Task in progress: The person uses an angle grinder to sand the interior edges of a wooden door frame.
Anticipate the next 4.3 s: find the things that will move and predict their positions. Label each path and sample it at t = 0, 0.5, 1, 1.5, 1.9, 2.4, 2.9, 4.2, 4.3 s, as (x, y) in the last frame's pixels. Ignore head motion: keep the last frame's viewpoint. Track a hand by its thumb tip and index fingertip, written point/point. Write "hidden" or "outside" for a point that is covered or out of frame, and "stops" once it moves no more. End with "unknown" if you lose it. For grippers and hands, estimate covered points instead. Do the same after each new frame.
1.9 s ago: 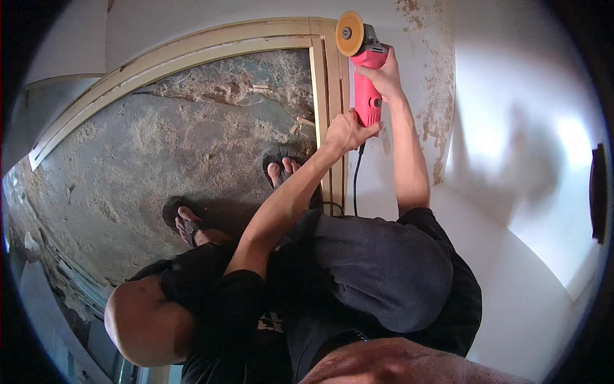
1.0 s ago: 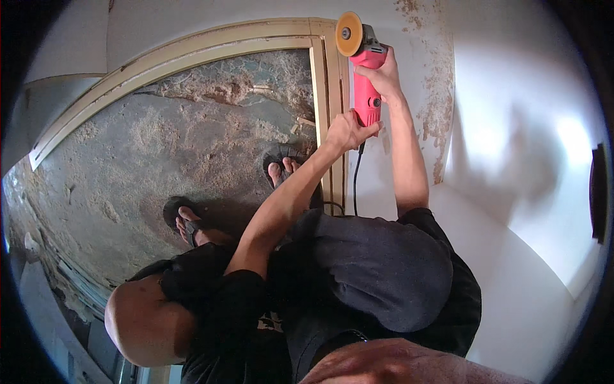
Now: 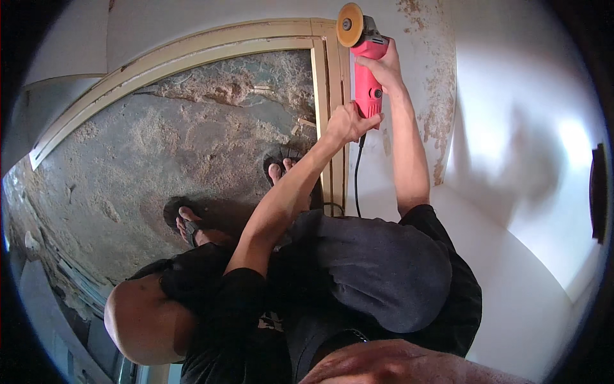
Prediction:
left hand: (382, 117)/(368, 120) (382, 120)/(367, 123) (384, 124)/(365, 127) (382, 128)/(367, 132) (381, 125)/(362, 123) (384, 128)/(360, 123) stops
right hand: (354, 58)/(373, 39) (354, 59)/(373, 40) (354, 65)/(373, 45) (353, 68)/(373, 47) (358, 66)/(376, 46) (356, 68)/(374, 46) stops

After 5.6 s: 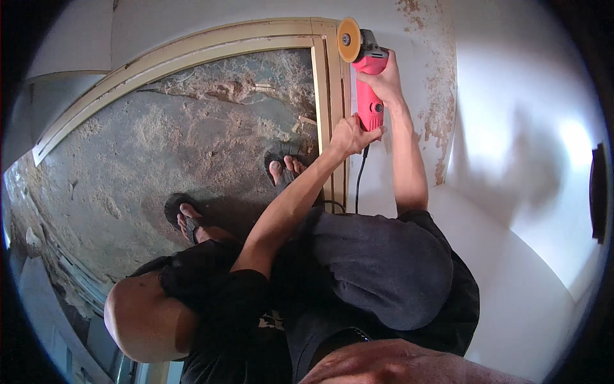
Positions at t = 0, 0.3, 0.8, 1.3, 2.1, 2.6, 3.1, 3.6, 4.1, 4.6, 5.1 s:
red angle grinder with orange disc: (368, 78) (369, 79) (370, 79) (369, 79) (370, 83) (368, 80) (369, 84) (369, 88) (370, 89) (368, 90) (370, 96)
left hand: (385, 132)/(363, 130) (386, 133)/(364, 131) (386, 133)/(364, 130) (387, 134)/(364, 132) (386, 136)/(363, 133) (384, 134)/(363, 133) (384, 137)/(365, 137) (383, 141)/(365, 139) (384, 141)/(369, 141) (383, 143)/(367, 141) (384, 150)/(367, 148)

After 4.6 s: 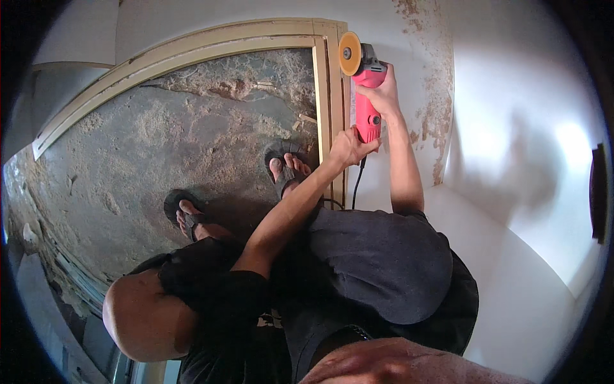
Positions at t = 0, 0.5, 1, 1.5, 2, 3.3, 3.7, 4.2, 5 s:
red angle grinder with orange disc: (367, 90) (369, 96) (369, 97) (369, 103) (369, 104) (375, 110) (373, 112) (373, 110) (388, 107)
left hand: (382, 142)/(366, 140) (383, 149)/(367, 147) (383, 150)/(365, 145) (383, 154)/(364, 154) (382, 157)/(365, 153) (384, 163)/(363, 155) (382, 162)/(367, 158) (382, 162)/(365, 156) (387, 162)/(368, 144)
right hand: (355, 85)/(373, 63) (357, 92)/(376, 68) (357, 93)/(375, 70) (357, 98)/(374, 76) (357, 100)/(375, 78) (365, 109)/(383, 86) (362, 109)/(381, 86) (362, 109)/(382, 84) (380, 99)/(397, 83)

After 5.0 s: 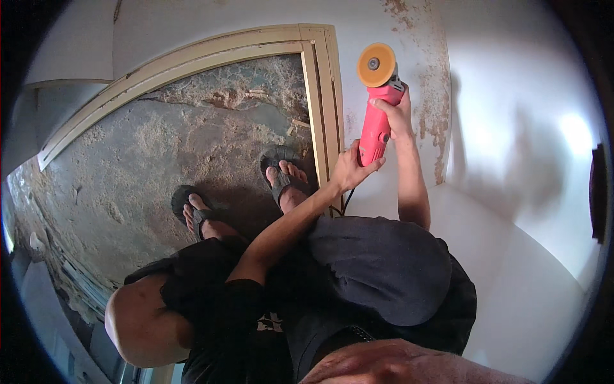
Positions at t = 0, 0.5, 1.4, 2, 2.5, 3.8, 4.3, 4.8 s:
red angle grinder with orange disc: (380, 107) (384, 105) (368, 80) (365, 82) (361, 75) (361, 68) stops
left hand: (383, 162)/(364, 146) (384, 163)/(365, 137) (383, 136)/(360, 122) (385, 135)/(363, 125) (382, 129)/(360, 119) (382, 121)/(361, 113) stops
right hand: (371, 99)/(388, 81) (377, 96)/(392, 80) (357, 76)/(374, 55) (354, 78)/(369, 55) (349, 72)/(364, 50) (348, 65)/(363, 44) stops

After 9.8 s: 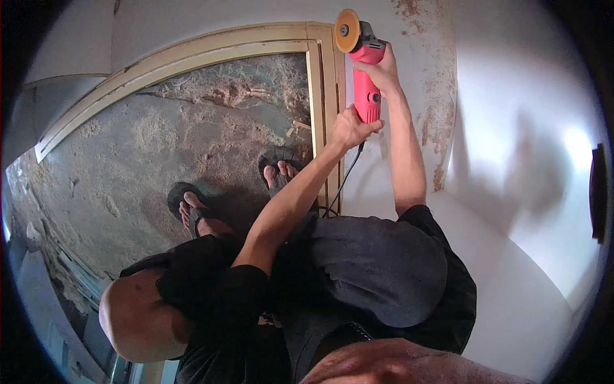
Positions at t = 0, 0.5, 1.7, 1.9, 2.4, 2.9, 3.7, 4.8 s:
red angle grinder with orange disc: (366, 67) (365, 70) (366, 72) (366, 74) (367, 76) (367, 78) (367, 80) (368, 86)
left hand: (381, 124)/(366, 119) (382, 128)/(367, 122) (382, 130)/(367, 123) (382, 132)/(366, 125) (382, 132)/(368, 127) (382, 135)/(366, 129) (378, 137)/(365, 130) (382, 143)/(366, 133)
right hand: (352, 63)/(369, 43) (353, 66)/(369, 46) (353, 68)/(369, 47) (354, 70)/(370, 49) (354, 71)/(370, 49) (353, 74)/(370, 52) (354, 76)/(370, 55) (354, 82)/(371, 58)

